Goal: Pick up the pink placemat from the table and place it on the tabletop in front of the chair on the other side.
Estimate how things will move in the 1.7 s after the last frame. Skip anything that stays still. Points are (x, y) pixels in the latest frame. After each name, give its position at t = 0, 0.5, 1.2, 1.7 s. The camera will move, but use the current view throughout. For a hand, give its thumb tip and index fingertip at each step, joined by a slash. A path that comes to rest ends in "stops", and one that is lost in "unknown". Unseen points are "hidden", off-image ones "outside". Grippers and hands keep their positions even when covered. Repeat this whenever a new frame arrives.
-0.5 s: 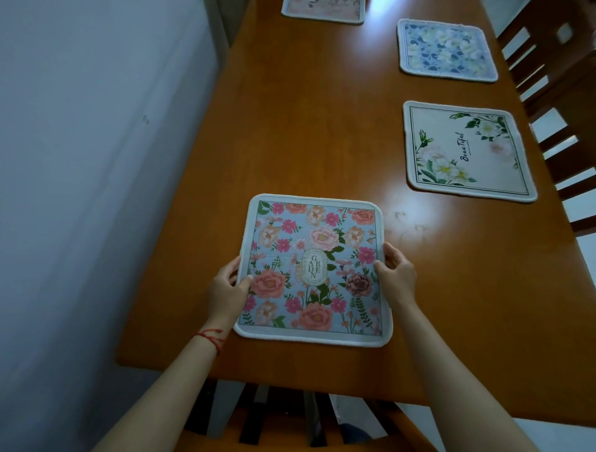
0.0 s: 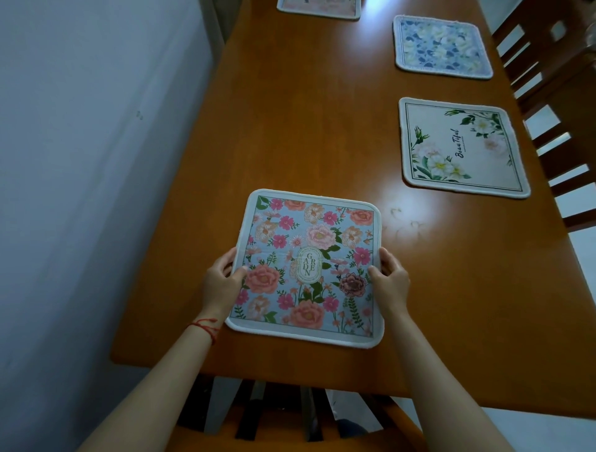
left hand: (244, 267)/(235, 248) (238, 269)/(229, 251) (240, 266)/(230, 250) (244, 284)/(229, 269)
right hand: (367, 266)/(379, 247) (362, 264)/(373, 247) (360, 269)/(373, 251) (345, 270)/(353, 247)

